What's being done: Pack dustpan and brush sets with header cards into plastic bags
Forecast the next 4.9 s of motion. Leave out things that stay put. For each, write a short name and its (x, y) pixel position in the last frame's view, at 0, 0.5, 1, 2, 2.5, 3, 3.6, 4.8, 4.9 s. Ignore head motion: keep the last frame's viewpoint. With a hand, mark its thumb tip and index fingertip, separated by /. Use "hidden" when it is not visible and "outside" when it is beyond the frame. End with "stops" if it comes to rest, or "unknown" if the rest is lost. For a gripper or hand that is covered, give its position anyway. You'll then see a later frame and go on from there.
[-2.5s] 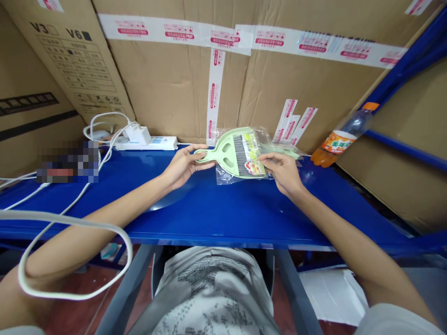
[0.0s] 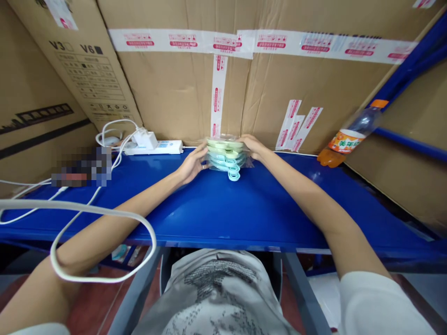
left hand: (211, 148)/(213, 144) (214, 146)/(220, 140) (212, 141)/(217, 142) (211, 153)/(211, 147) (204, 160)/(202, 150) (208, 161)/(208, 159) (205, 162)/(205, 162) (199, 159)/(203, 157) (199, 157)/(202, 155)
right hand: (232, 142)/(240, 140) (244, 138)/(243, 143) unknown

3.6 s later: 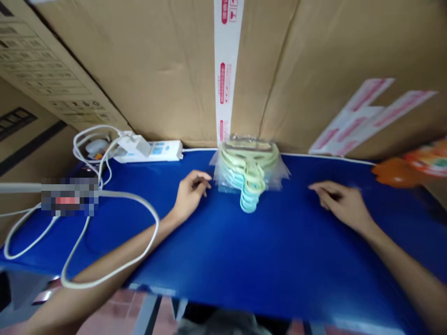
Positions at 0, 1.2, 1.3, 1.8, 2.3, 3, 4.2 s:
left hand: (207, 181)/(207, 179) (201, 170)/(205, 168) (200, 167)/(204, 165) (205, 178)/(211, 175) (210, 185)/(215, 184) (208, 187)/(216, 189) (210, 189)/(218, 190)

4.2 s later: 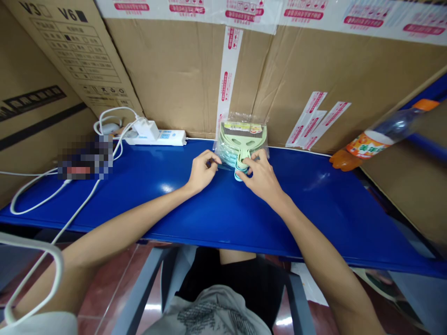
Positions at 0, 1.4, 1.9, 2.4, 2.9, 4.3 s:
green dustpan: (243, 139) (243, 135) (239, 137) (243, 140) (245, 117) (235, 156)
green hand brush: (243, 139) (244, 135) (241, 136) (245, 139) (248, 116) (238, 158)
printed header card: (243, 128) (245, 127) (241, 129) (239, 119) (236, 105) (217, 154)
clear plastic bag: (243, 133) (243, 131) (238, 133) (242, 136) (237, 112) (230, 157)
left hand: (212, 164)/(219, 164) (226, 165)/(224, 151) (221, 165)/(223, 153) (224, 166)/(223, 155) (202, 143)/(202, 140) (216, 155)/(214, 154)
right hand: (238, 171)/(241, 169) (236, 160)/(234, 160) (232, 158)/(232, 156) (236, 155)/(239, 152) (268, 143)/(271, 153) (256, 154)/(256, 160)

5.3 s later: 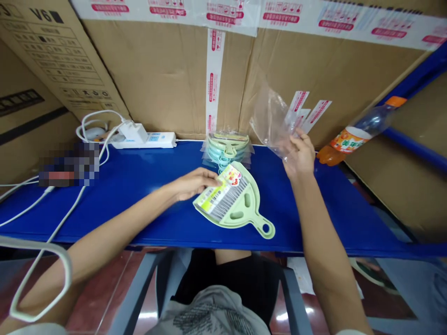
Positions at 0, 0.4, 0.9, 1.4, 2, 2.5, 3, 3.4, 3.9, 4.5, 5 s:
green dustpan: (233, 200) (237, 206) (236, 206) (236, 206) (234, 209) (236, 205) (238, 183) (228, 179) (223, 205) (217, 215) (217, 215)
green hand brush: (235, 202) (239, 208) (239, 207) (239, 207) (236, 211) (240, 206) (241, 186) (230, 183) (225, 207) (220, 214) (220, 214)
printed header card: (219, 191) (223, 198) (221, 198) (221, 198) (218, 201) (220, 193) (226, 171) (217, 167) (191, 135) (221, 163) (275, 202)
clear plastic bag: (272, 119) (230, 149) (195, 167) (158, 174) (159, 169) (155, 167) (155, 166) (147, 167) stops
left hand: (225, 187)/(226, 187) (224, 193)/(210, 198) (185, 142)/(189, 142) (168, 168)/(161, 151) (174, 175)/(167, 165) (171, 167)/(167, 155) (175, 158)/(172, 150) (213, 176)/(215, 167) (192, 145)/(187, 141) (217, 176)/(210, 163) (226, 196)/(229, 194)
right hand: (289, 136)/(296, 129) (257, 148)/(253, 137) (228, 178)/(217, 153) (242, 173)/(248, 178) (236, 192)/(238, 193) (244, 183)/(238, 181) (248, 167)/(244, 163) (237, 160)/(244, 165) (225, 179)/(233, 186) (230, 156)/(230, 148) (272, 189)/(269, 183)

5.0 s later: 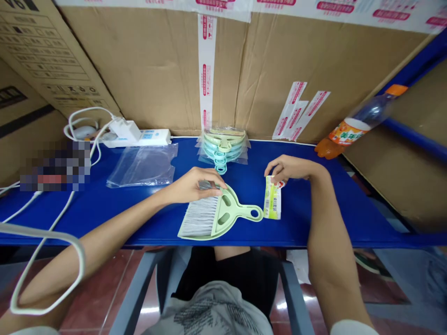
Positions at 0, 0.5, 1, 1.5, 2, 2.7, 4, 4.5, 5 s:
green dustpan: (214, 212) (214, 212) (209, 214) (209, 215) (209, 215) (202, 201) (206, 196) stops
green hand brush: (217, 212) (217, 214) (211, 216) (211, 217) (211, 216) (206, 202) (212, 194) stops
printed header card: (273, 197) (269, 183) stops
stack of bagged dustpan sets: (223, 147) (223, 147) (217, 143) (221, 140) (235, 143) (253, 146) (247, 148) stops
left hand: (224, 193)/(227, 190) (227, 214)/(229, 209) (224, 214)/(223, 208) (224, 215)/(222, 208) (223, 219)/(220, 208) (221, 213)/(215, 197) (226, 213)/(216, 190) stops
right hand: (271, 184)/(267, 178) (233, 157)/(233, 141) (218, 164)/(219, 153) (223, 175)/(225, 174) (238, 176)/(244, 180) (253, 173)/(263, 173) (238, 190)/(234, 190) stops

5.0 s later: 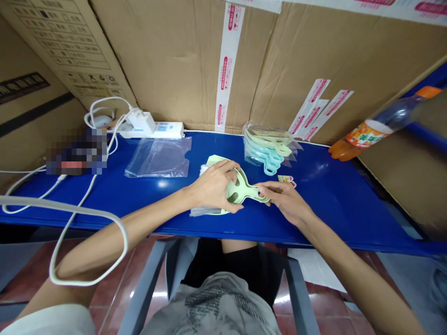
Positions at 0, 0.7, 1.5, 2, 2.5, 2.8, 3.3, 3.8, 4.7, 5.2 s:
green dustpan: (222, 189) (223, 189) (217, 164) (215, 153) (215, 151) (216, 151) (217, 150) (220, 150) (215, 143) (215, 144)
green hand brush: (228, 189) (228, 187) (245, 167) (252, 145) (221, 150) (219, 149) (217, 148) (221, 148) (215, 141) (215, 142)
stack of bagged dustpan sets: (269, 147) (269, 147) (269, 147) (269, 147) (269, 147) (270, 146) (275, 142) (293, 142) (290, 149) (290, 149)
left hand: (239, 207)/(234, 188) (240, 205)/(234, 187) (227, 181)/(239, 154) (201, 162)/(210, 140) (207, 154)/(211, 144) (224, 165)/(217, 163) (216, 170)/(218, 168) (219, 169)/(221, 170) (223, 163)/(213, 158) (222, 169)/(211, 149)
right hand: (256, 189)/(252, 186) (258, 187)/(254, 185) (261, 179)/(257, 186) (267, 151)/(263, 165) (276, 144)/(274, 148) (266, 166)/(276, 155) (267, 171)/(271, 177) (287, 169)/(294, 172) (319, 138)/(317, 145) (221, 159)/(213, 160)

